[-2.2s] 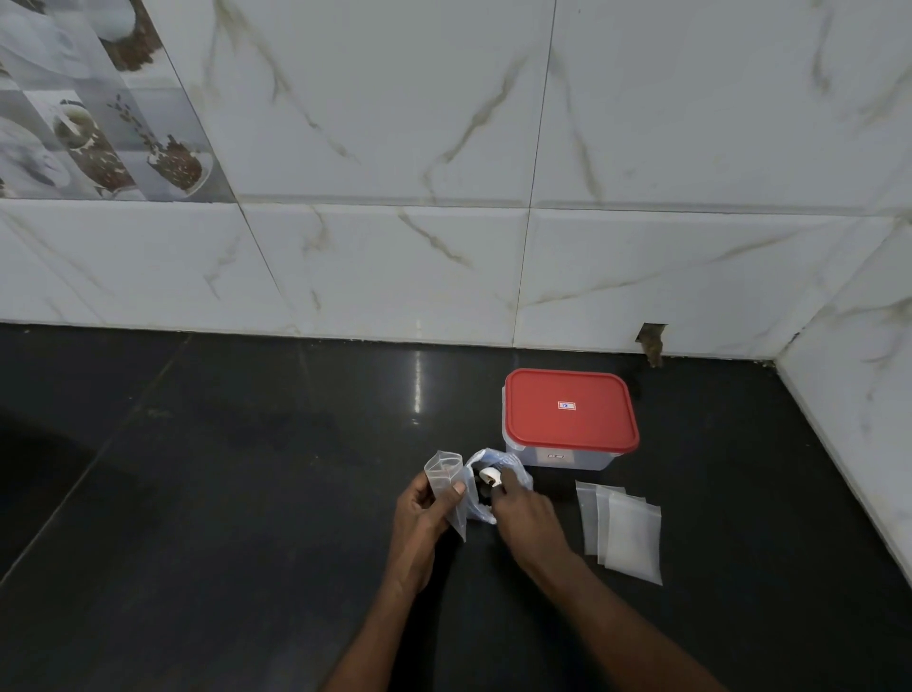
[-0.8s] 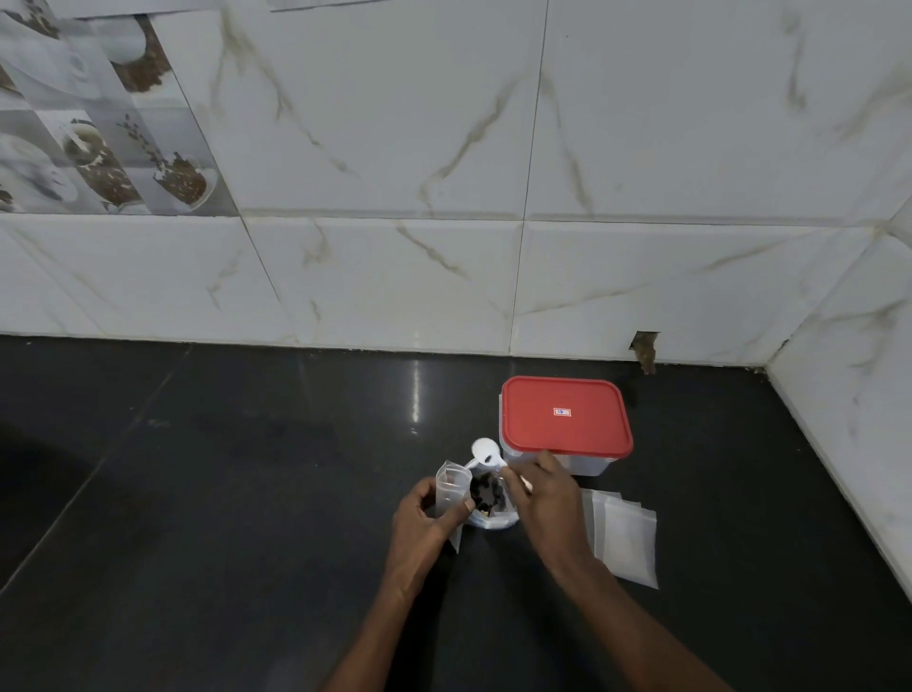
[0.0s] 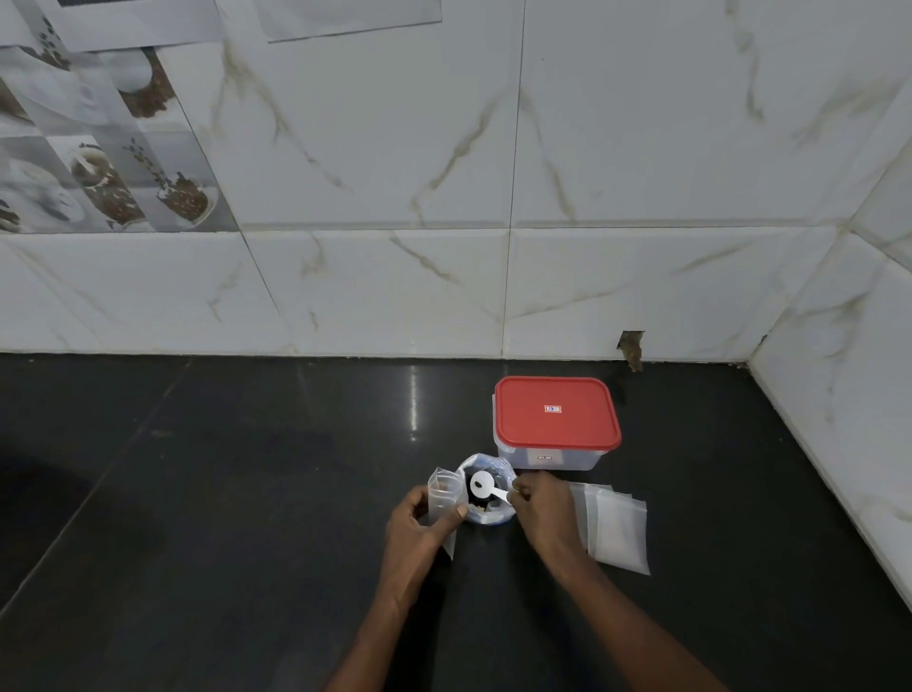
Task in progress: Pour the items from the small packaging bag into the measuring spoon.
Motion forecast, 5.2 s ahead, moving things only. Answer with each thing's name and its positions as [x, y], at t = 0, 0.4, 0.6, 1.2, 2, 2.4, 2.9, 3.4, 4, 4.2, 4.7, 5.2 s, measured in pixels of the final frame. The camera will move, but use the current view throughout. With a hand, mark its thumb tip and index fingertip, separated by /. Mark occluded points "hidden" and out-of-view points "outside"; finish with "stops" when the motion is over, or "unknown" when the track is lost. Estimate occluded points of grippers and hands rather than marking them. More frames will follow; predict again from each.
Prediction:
small clear zip bag: [446, 502] [453, 502] [477, 509] [515, 531] [532, 546] [527, 540] [524, 540] [525, 541] [522, 533] [523, 526] [537, 515] [587, 488]
left hand: [467, 510]/[456, 492] [479, 510]/[463, 490] [499, 518]/[477, 488] [486, 503]/[491, 504] [503, 507]/[508, 509] [501, 507]/[505, 507] [511, 500]/[513, 500] [511, 506]/[517, 506] [507, 502]/[512, 501] [503, 498]/[507, 501] [506, 491]/[508, 497] [507, 512]/[506, 511]
right hand: [511, 491]/[520, 508] [491, 478]/[494, 481] [482, 500]/[479, 479] [513, 498]/[508, 491] [505, 498]/[504, 498] [506, 494]/[504, 498] [512, 495]/[513, 500] [522, 500]/[518, 504] [528, 499]/[525, 501] [526, 494]/[520, 495] [528, 496]/[524, 487] [582, 503]/[574, 504]

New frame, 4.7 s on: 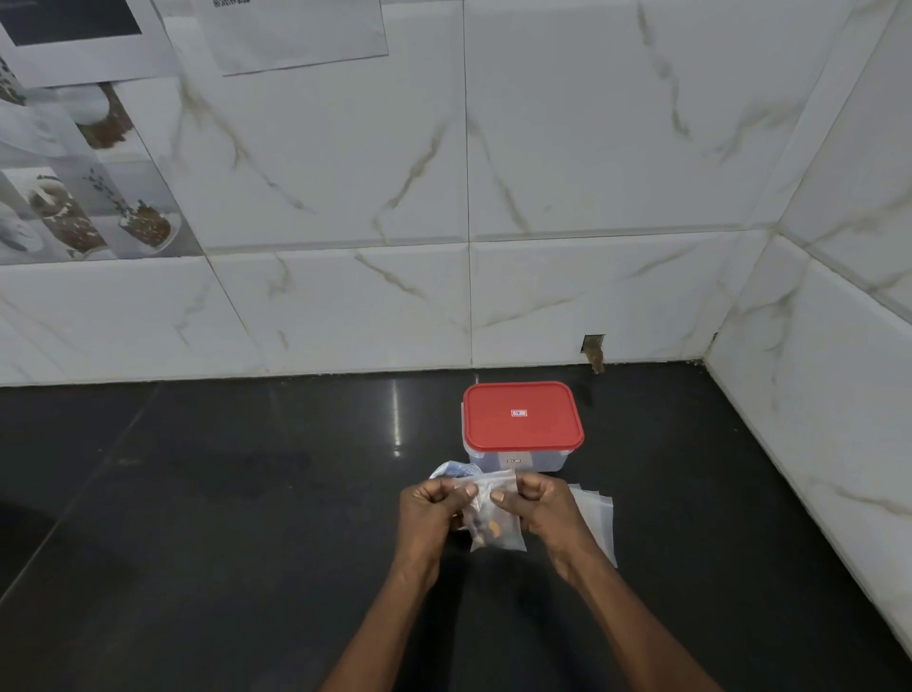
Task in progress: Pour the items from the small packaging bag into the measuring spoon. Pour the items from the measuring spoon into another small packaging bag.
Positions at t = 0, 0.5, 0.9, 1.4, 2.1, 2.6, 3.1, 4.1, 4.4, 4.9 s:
small clear zip bag: [493, 511] [542, 483] [513, 504] [512, 486] stops
small clear zip bag: [596, 524] [596, 524] [596, 524] [579, 527] [527, 503] [512, 507] [477, 490] [408, 511] [417, 515] [416, 516]
left hand: [473, 494]/[476, 500] [475, 515]/[475, 514] [460, 519]/[462, 517] [464, 535]/[467, 534] [506, 489]/[507, 481] [506, 513]/[500, 471] [509, 514]/[479, 460] [433, 509]/[414, 497] [440, 511]/[425, 501] [432, 506]/[428, 500]
right hand: [494, 497]/[490, 488] [548, 501]/[541, 503] [532, 513]/[529, 509] [595, 517]/[613, 508] [544, 502]/[540, 488] [532, 490]/[531, 497] [493, 479]/[488, 487] [483, 495]/[490, 491] [486, 500]/[486, 492] [470, 520]/[472, 523]

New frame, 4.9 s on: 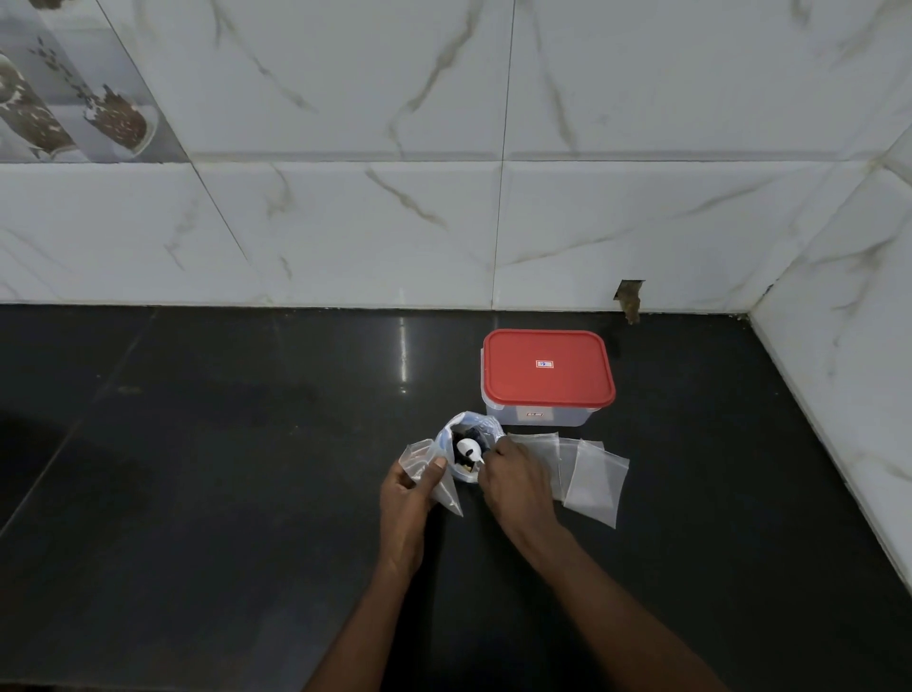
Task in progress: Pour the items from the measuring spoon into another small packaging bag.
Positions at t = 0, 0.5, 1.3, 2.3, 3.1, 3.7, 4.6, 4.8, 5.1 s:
white measuring spoon: [472, 452] [479, 447] [460, 440] [484, 453] [461, 442] [487, 442] [477, 433] [462, 444] [465, 439]
small clear zip bag: [430, 472] [441, 470] [451, 470] [440, 462] [454, 470] [443, 471] [451, 470] stops
left hand: [447, 460]/[441, 452] [458, 463]/[452, 451] [481, 466]/[450, 445] [455, 451]/[450, 444] [476, 466]/[459, 448] [459, 463]/[450, 450] [471, 469]/[452, 453] stops
right hand: [486, 475]/[487, 477] [497, 451]/[496, 467] [489, 478]/[484, 467] [500, 451]/[502, 468] [492, 482]/[487, 472] [501, 492]/[503, 481] [501, 453]/[495, 456] [490, 481]/[484, 471] [493, 472]/[492, 459]

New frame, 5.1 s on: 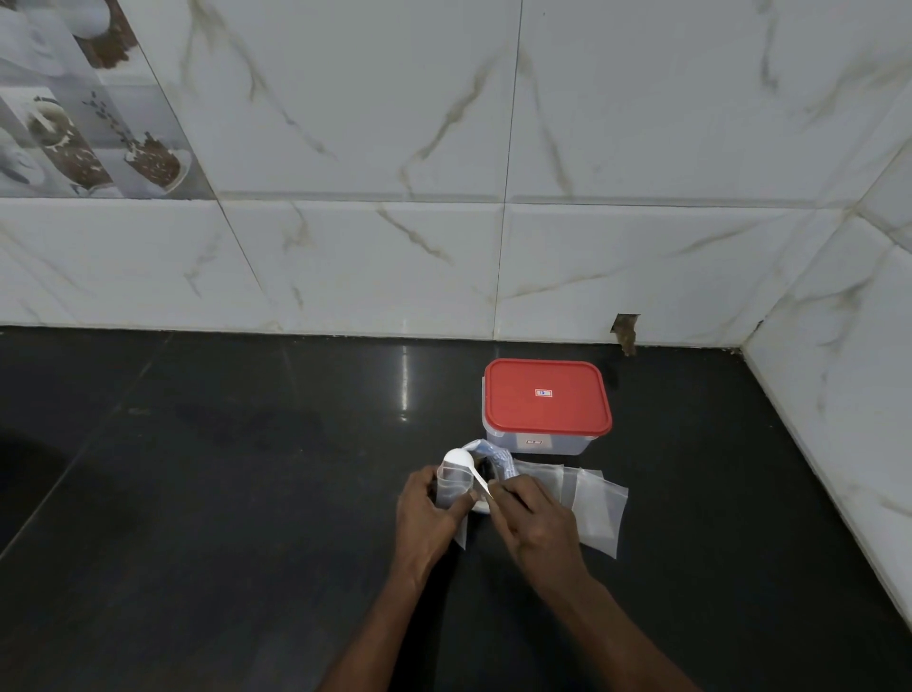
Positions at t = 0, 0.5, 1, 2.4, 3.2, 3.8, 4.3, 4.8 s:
white measuring spoon: [466, 464] [489, 481] stops
small clear zip bag: [455, 495] [454, 499] [480, 515] [519, 523] [507, 523] [495, 520] [510, 533] [552, 506]
left hand: [475, 494]/[451, 475] [477, 497]/[455, 482] [498, 520]/[481, 487] [498, 495]/[500, 506] [499, 492]/[502, 504] [495, 492]/[500, 494] [512, 513]/[513, 517] [533, 495]/[532, 488]
right hand: [493, 497]/[492, 484] [511, 484]/[512, 495] [496, 497]/[493, 475] [498, 487]/[500, 497] [508, 492]/[504, 499] [514, 493]/[512, 493] [520, 506]/[515, 516] [552, 509]/[545, 501]

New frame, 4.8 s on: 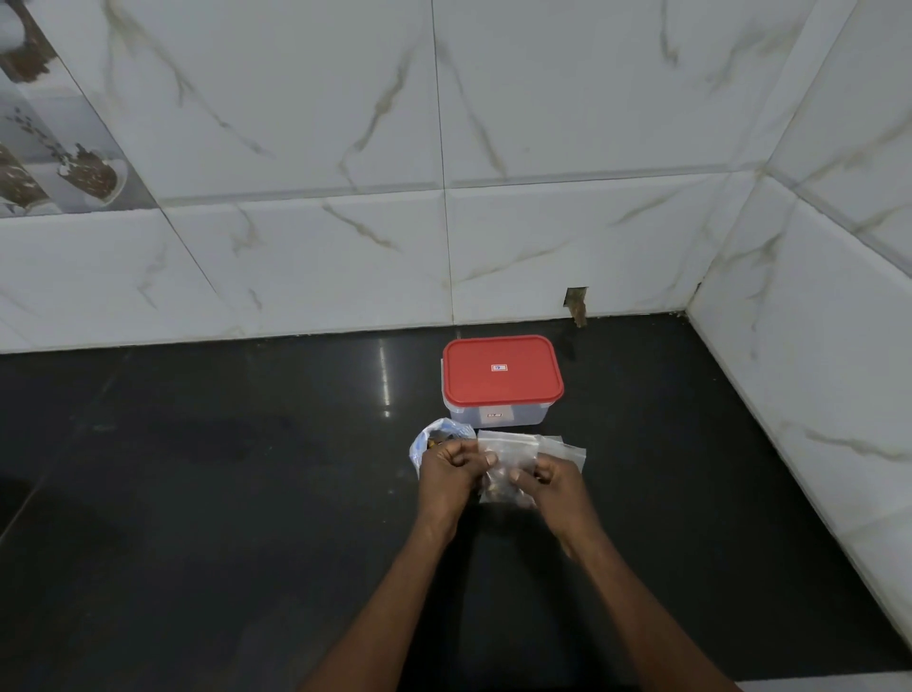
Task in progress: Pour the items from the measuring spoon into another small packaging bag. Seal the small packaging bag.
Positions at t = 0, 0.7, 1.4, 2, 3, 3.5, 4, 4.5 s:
small clear zip bag: [507, 468] [487, 445] [480, 430] [466, 427] stops
small clear zip bag: [567, 458] [567, 458] [567, 458] [555, 468] [460, 446] [432, 464] [378, 476] [382, 473]
left hand: [491, 461]/[490, 454] [489, 511]/[480, 490] [434, 492]/[437, 492] [415, 467]/[412, 450] [501, 469]/[470, 411] [472, 473]/[460, 438] [417, 485]/[396, 456] [412, 483]/[392, 462]
right hand: [511, 472]/[504, 466] [505, 491]/[522, 448] [513, 489]/[505, 474] [591, 474]/[594, 462] [494, 444]/[499, 466] [447, 470]/[448, 454] [468, 440]/[470, 445] [456, 453]/[458, 451]

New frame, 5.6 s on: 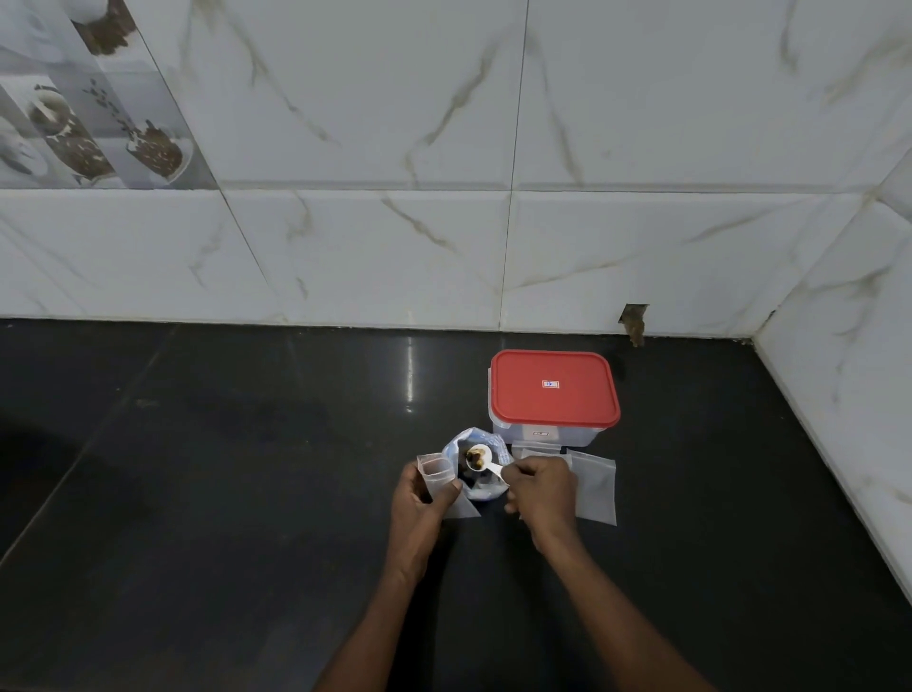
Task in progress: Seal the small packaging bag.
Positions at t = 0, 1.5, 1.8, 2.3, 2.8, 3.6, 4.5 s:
white measuring spoon: [484, 461] [470, 466] [489, 453] [457, 462] [473, 452] [462, 461] [480, 453]
right hand: [509, 470]/[500, 475] [490, 478]/[486, 492] [514, 462]/[506, 467] [491, 506]/[480, 494] [503, 475]/[496, 476] [498, 495]/[490, 477] [509, 515]/[499, 491]

